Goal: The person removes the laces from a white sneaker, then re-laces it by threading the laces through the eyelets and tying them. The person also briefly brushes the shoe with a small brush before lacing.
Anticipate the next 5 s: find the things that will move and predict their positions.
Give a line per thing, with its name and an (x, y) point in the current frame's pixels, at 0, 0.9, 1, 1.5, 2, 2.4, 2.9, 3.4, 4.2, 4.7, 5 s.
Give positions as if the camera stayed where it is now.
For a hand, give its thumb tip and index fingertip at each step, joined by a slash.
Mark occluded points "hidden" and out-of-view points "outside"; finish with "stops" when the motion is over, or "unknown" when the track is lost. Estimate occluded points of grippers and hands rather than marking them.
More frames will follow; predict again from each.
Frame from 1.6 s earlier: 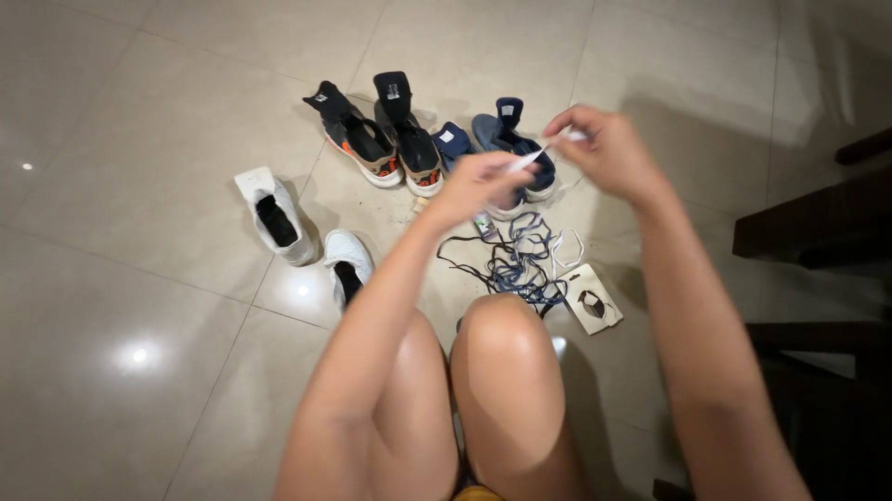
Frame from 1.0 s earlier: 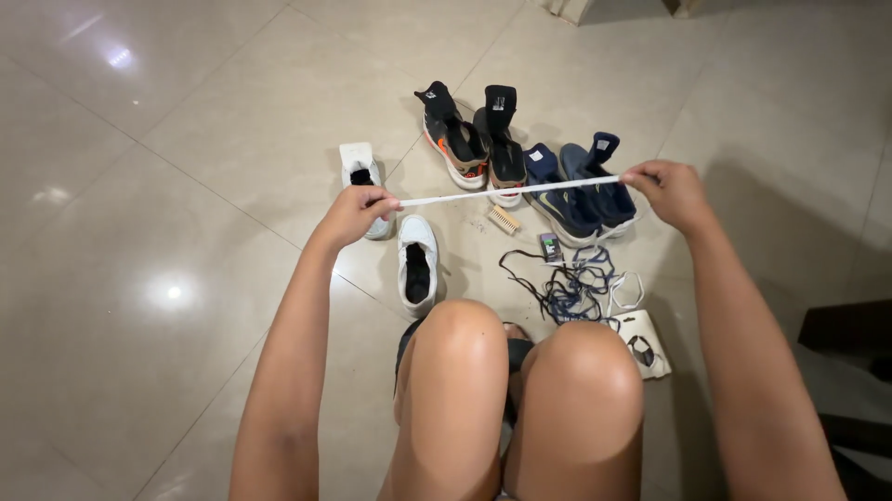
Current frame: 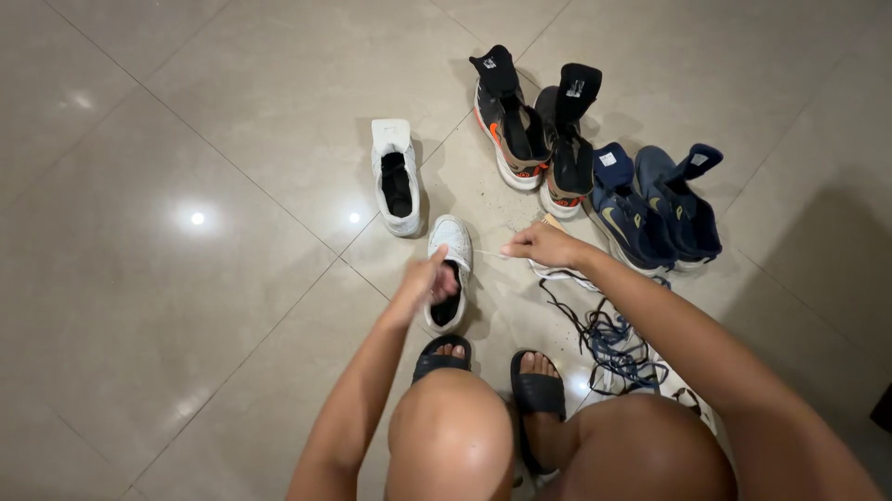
white sneaker: (449, 270) (464, 267) (464, 268) (467, 265) (468, 267) (463, 265) stops
white shoelace: (527, 260) (502, 265) (501, 266) (511, 249) (511, 250) (508, 250) (507, 248) (508, 246) (511, 249) stops
left hand: (450, 246)/(450, 271) (445, 258)/(436, 253) (456, 256)/(441, 245) (456, 275)/(457, 264) (458, 273)/(459, 264) (454, 273)/(455, 263) (454, 275)/(455, 265) (457, 273)/(457, 264) (462, 273)/(457, 268) (468, 279)/(458, 270) (470, 282)/(459, 271)
right hand: (507, 254)/(512, 255) (509, 274)/(506, 271) (501, 271)/(500, 271) (486, 281)/(486, 282) (490, 282)/(494, 281) (487, 281)/(488, 282) (484, 281)/(486, 285) (482, 275)/(480, 267) (477, 271)/(492, 265) (481, 281)/(497, 260) (478, 277)/(491, 277)

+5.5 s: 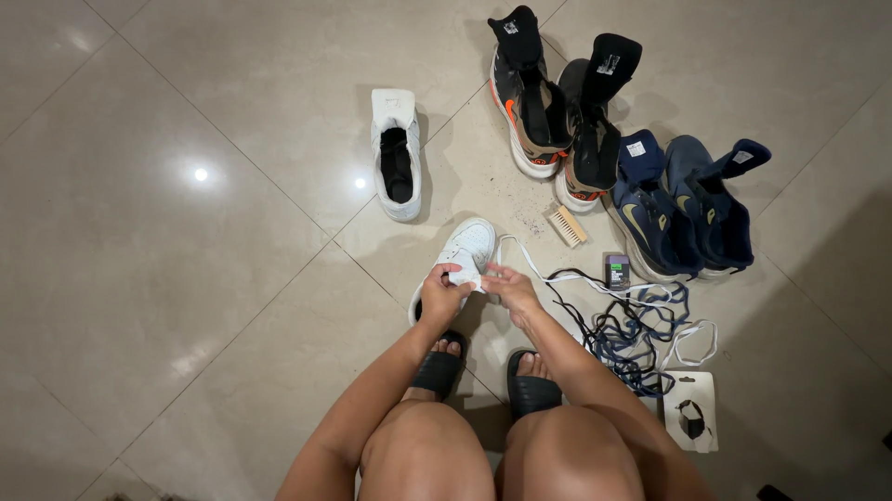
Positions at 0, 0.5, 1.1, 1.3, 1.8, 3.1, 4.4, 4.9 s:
white sneaker: (461, 260) (461, 261) (462, 262) (456, 262) (468, 262) (488, 274) (520, 304) (499, 305)
white shoelace: (523, 252) (523, 251) (523, 252) (522, 254) (527, 262) (457, 266) (495, 311) (483, 312)
left hand: (473, 285)/(460, 270) (474, 287)/(462, 270) (477, 288)/(461, 271) (476, 286)/(457, 269) (466, 275)/(467, 268) (416, 249)/(417, 250) (478, 312)/(485, 304) (478, 324)/(475, 311)
right hand: (483, 283)/(486, 265) (485, 283)/(498, 255) (476, 282)/(497, 275) (475, 283)/(495, 275) (480, 279)/(489, 265) (494, 295)/(503, 257) (522, 322)/(527, 287) (517, 320)/(523, 289)

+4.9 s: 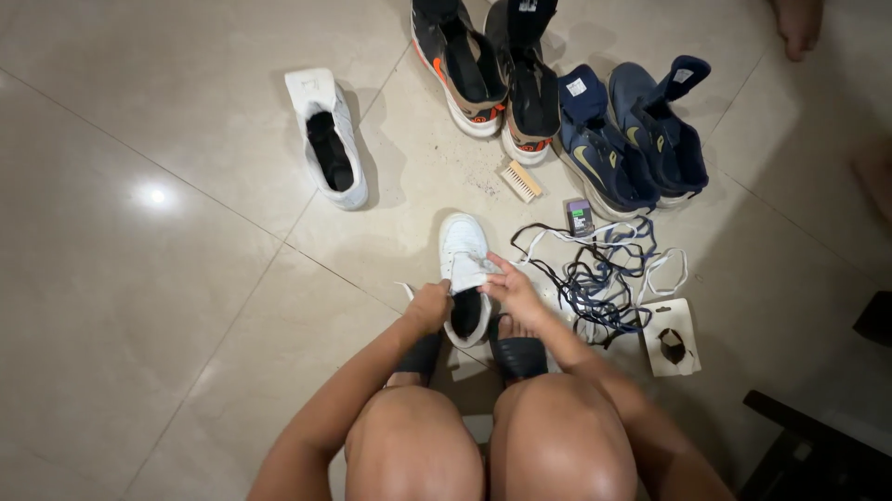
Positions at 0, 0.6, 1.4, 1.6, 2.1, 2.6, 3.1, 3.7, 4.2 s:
white shoelace: (454, 285) (458, 281) (509, 278) (481, 274) (493, 294) (499, 285) (514, 291) (519, 295) (453, 279)
left hand: (451, 298)/(446, 286) (455, 298)/(456, 279) (442, 311)/(456, 283) (440, 312)/(453, 290) (434, 299)/(428, 298) (395, 288)/(390, 287) (377, 220)/(367, 214) (377, 193)/(370, 193) (233, 114)/(264, 116)
right hand: (485, 287)/(485, 255) (487, 306)/(485, 263) (497, 298)/(470, 267) (489, 294)/(472, 282) (502, 301)/(502, 293) (568, 271)/(569, 271) (640, 218)/(642, 227) (605, 210)/(607, 206) (639, 190)/(642, 186)

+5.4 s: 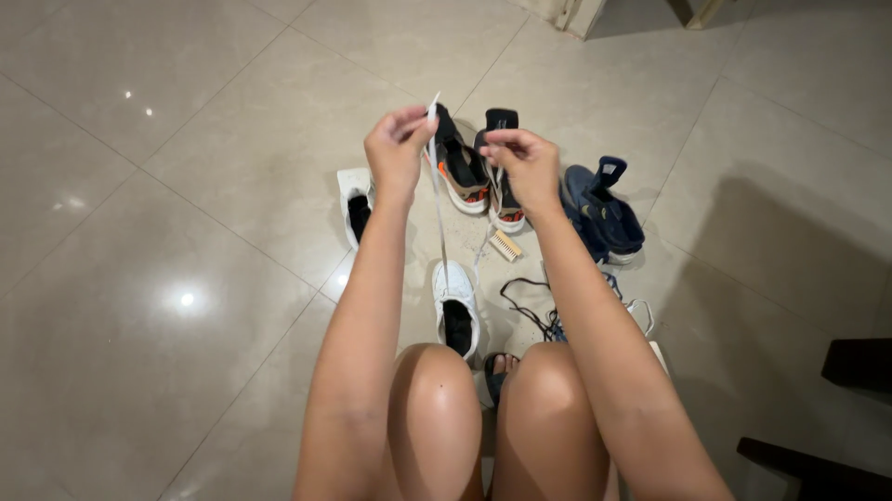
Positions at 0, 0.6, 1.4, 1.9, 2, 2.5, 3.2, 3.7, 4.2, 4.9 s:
white shoelace: (443, 244) (438, 217) (430, 194) (439, 215) (437, 225) (443, 219) (445, 220) (450, 216) (444, 186) (448, 198)
left hand: (435, 118)/(426, 105) (446, 298)/(444, 288) (446, 228)/(448, 208) (434, 127)/(449, 136) (439, 120)/(455, 130) (438, 106)/(448, 102) (447, 117)/(444, 111) (425, 224)/(428, 221) (452, 286)/(448, 284) (453, 187)/(448, 159)
right hand: (491, 148)/(489, 132) (420, 155)/(419, 146) (424, 144)/(425, 132) (469, 145)/(486, 107) (471, 144)/(497, 100) (480, 117)/(487, 97) (467, 119)/(478, 114) (448, 128)/(450, 122) (440, 108)/(441, 99) (455, 110)/(451, 96)

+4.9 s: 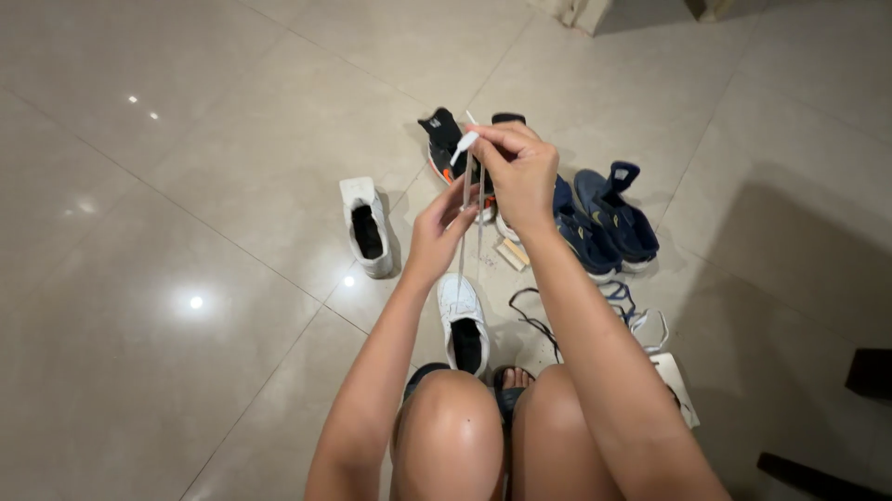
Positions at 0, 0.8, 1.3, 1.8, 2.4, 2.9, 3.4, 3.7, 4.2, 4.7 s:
white sneaker: (463, 323) (463, 323) (463, 323) (463, 323) (453, 334) (455, 332) (462, 299) (468, 305) (466, 309) (466, 313)
white shoelace: (464, 230) (458, 251) (452, 266) (475, 306) (472, 318) (425, 332) (460, 311) (461, 325) (460, 330) (457, 331)
left hand: (468, 215)/(462, 185) (472, 117)/(482, 135) (452, 130)/(467, 134) (359, 288)/(349, 284) (440, 366)/(453, 350) (440, 364)/(449, 341) (441, 305)/(452, 289) (450, 311)/(456, 289) (450, 322)/(443, 300) (447, 324)/(446, 307)
right hand: (474, 142)/(469, 127) (496, 134)/(515, 101) (501, 145)/(514, 114) (613, 184)/(616, 176) (483, 294)/(481, 293) (476, 342)/(467, 328) (472, 310)/(472, 314) (464, 326)/(461, 327) (464, 322)/(463, 324) (456, 320)/(456, 324)

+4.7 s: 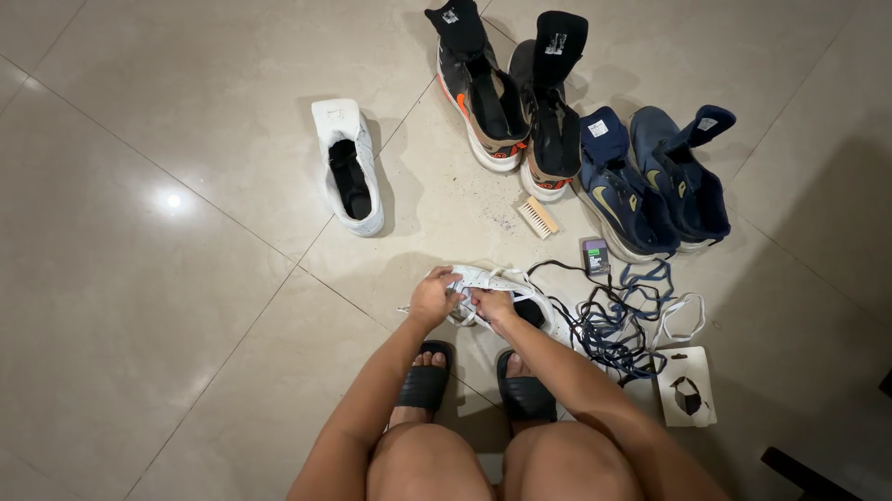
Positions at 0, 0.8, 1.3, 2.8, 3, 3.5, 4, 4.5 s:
white sneaker: (488, 296) (483, 298) (476, 286) outside outside outside outside outside
white shoelace: (471, 303) (467, 304) (474, 261) (741, 302) (754, 331) (743, 381) (614, 466) outside
left hand: (462, 299)/(461, 278) (459, 294)/(459, 283) (434, 262)/(435, 261) (611, 470)/(627, 411) (611, 465)/(650, 474) (585, 494)/outside outside unknown
right hand: (470, 288)/(470, 293) (466, 290)/(466, 297) (512, 285)/(518, 267) (652, 483)/(755, 418) outside/(763, 451) outside/(782, 486) outside/(718, 488) outside/(624, 461)

